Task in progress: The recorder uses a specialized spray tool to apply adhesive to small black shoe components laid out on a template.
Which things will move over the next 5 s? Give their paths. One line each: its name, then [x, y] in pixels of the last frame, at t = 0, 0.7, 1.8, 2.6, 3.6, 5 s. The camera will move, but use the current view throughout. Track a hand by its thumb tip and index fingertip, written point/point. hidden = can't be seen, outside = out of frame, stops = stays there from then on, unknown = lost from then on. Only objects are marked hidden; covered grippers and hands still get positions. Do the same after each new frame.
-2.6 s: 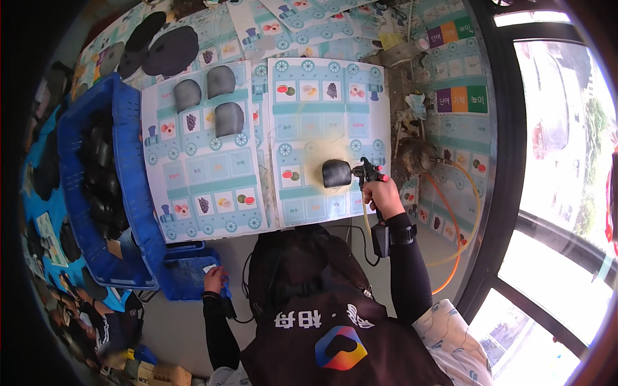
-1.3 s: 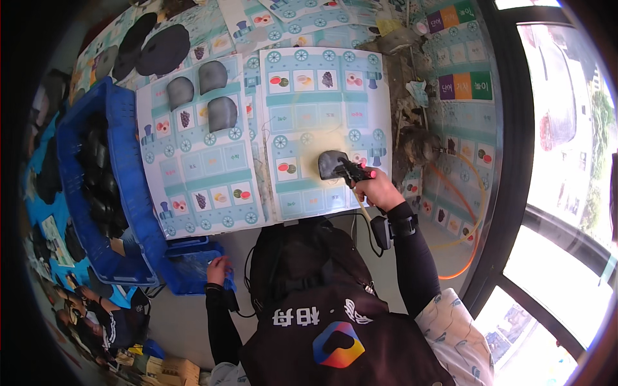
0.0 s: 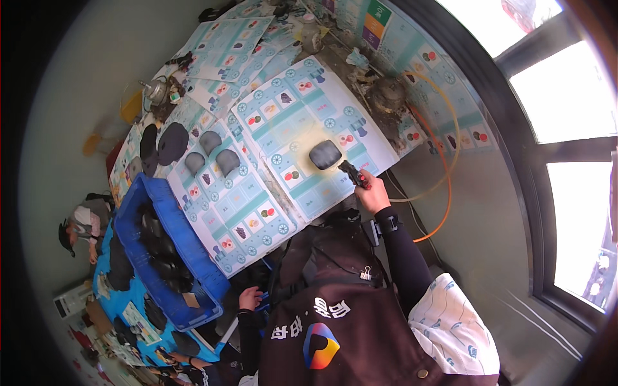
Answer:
black spray gun: [353, 175] [351, 178] [333, 139] [405, 134] [411, 141] [411, 141]
black shoe toe cap: [324, 154] [324, 154] [324, 154] [320, 154] [265, 192] [202, 188]
left hand: [254, 287]/[258, 287] [248, 276]/[252, 278] [268, 255]/[272, 254] [341, 151]/[296, 163] [276, 203]/[242, 191] [222, 194]/[192, 197]
right hand: [358, 188]/[359, 180] [356, 192]/[356, 185] [341, 149]/[341, 150] [403, 152]/[414, 132] [385, 168]/[381, 155] [379, 213]/[378, 203]

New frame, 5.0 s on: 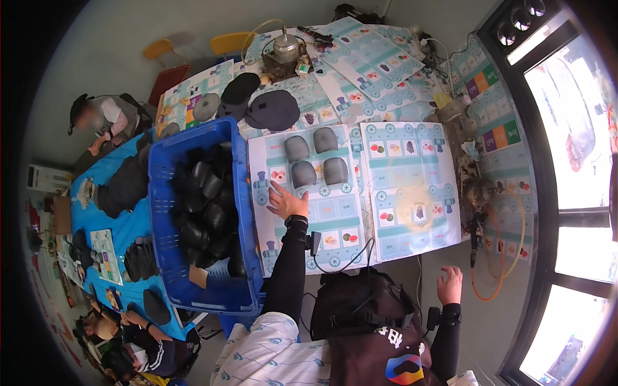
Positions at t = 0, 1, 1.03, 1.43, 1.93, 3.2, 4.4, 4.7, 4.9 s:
black shoe toe cap: hidden [222, 219] [222, 219] [218, 247] [386, 324] [397, 214] [423, 218] stops
left hand: [306, 194]/[273, 179] [231, 229]/[207, 209] [228, 230]/[206, 212] [223, 260]/[223, 256] [365, 341]/[383, 341] [347, 303]/[342, 298] [325, 269]/[323, 279] [348, 287]/[344, 292] [352, 287]/[348, 292]
right hand: [441, 278]/[444, 270] [437, 269]/[438, 263] [436, 269]/[437, 263] [416, 258]/[414, 250] [401, 319]/[395, 313] [407, 210]/[409, 201] [449, 219]/[449, 218] [448, 214]/[447, 211] [448, 213]/[447, 209]

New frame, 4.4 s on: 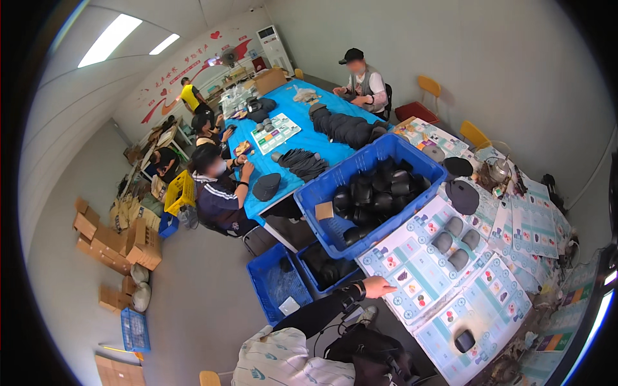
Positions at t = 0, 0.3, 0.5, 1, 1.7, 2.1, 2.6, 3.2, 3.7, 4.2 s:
black spray gun: hidden hidden hidden hidden [477, 378] [471, 380] [471, 379] [474, 374] [469, 377] [460, 384]
left hand: [396, 290]/[384, 296] [386, 319]/[378, 319] [387, 322]/[380, 323] [391, 316]/[384, 317] [389, 299]/[382, 303] [389, 299]/[384, 305] [393, 298]/[382, 306] outside outside outside
right hand: [472, 366]/[471, 368] [474, 364]/[474, 364] [475, 365]/[476, 363] [472, 374]/[478, 370] [470, 384]/[478, 380] [465, 385]/[470, 383] [465, 385]/[471, 382] [466, 383]/[473, 378] [463, 381]/[465, 379] outside/[457, 384]

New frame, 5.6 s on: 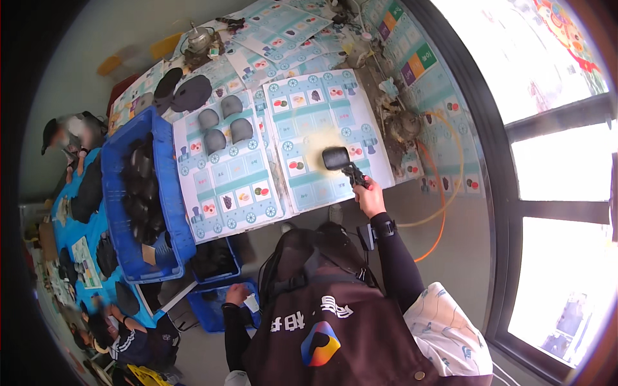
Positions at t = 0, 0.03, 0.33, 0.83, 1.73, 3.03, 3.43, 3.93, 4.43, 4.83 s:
black spray gun: [355, 176] [354, 175] [351, 176] [351, 178] [363, 178] [342, 146] [349, 142] [357, 146] [361, 151] [349, 156]
left hand: [242, 284]/[244, 285] [240, 284]/[242, 286] [232, 281]/[234, 281] [235, 273]/[238, 275] [228, 262]/[230, 265] [243, 221]/[231, 222] stops
right hand: [357, 186]/[358, 183] [354, 187]/[355, 183] [349, 186]/[351, 183] [352, 189]/[353, 186] [363, 190]/[366, 186] [347, 151]/[348, 154] [353, 146]/[354, 151] [359, 151]/[361, 155] [365, 156]/[367, 158] [353, 161]/[356, 163]

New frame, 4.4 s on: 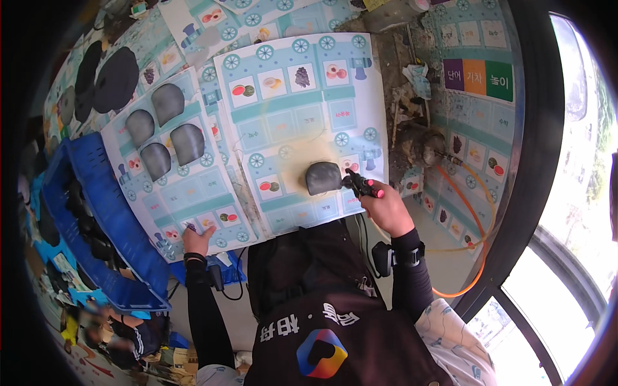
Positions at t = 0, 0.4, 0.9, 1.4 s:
black spray gun: [360, 184] [344, 191] [348, 203] [330, 214]
left hand: [212, 228]/[198, 227] [207, 225]/[196, 223] [267, 184]/[259, 176] [203, 201]/[202, 198]
right hand: [365, 198]/[367, 192] [349, 204]/[351, 199] [348, 217]/[348, 213] [332, 230]/[331, 219]

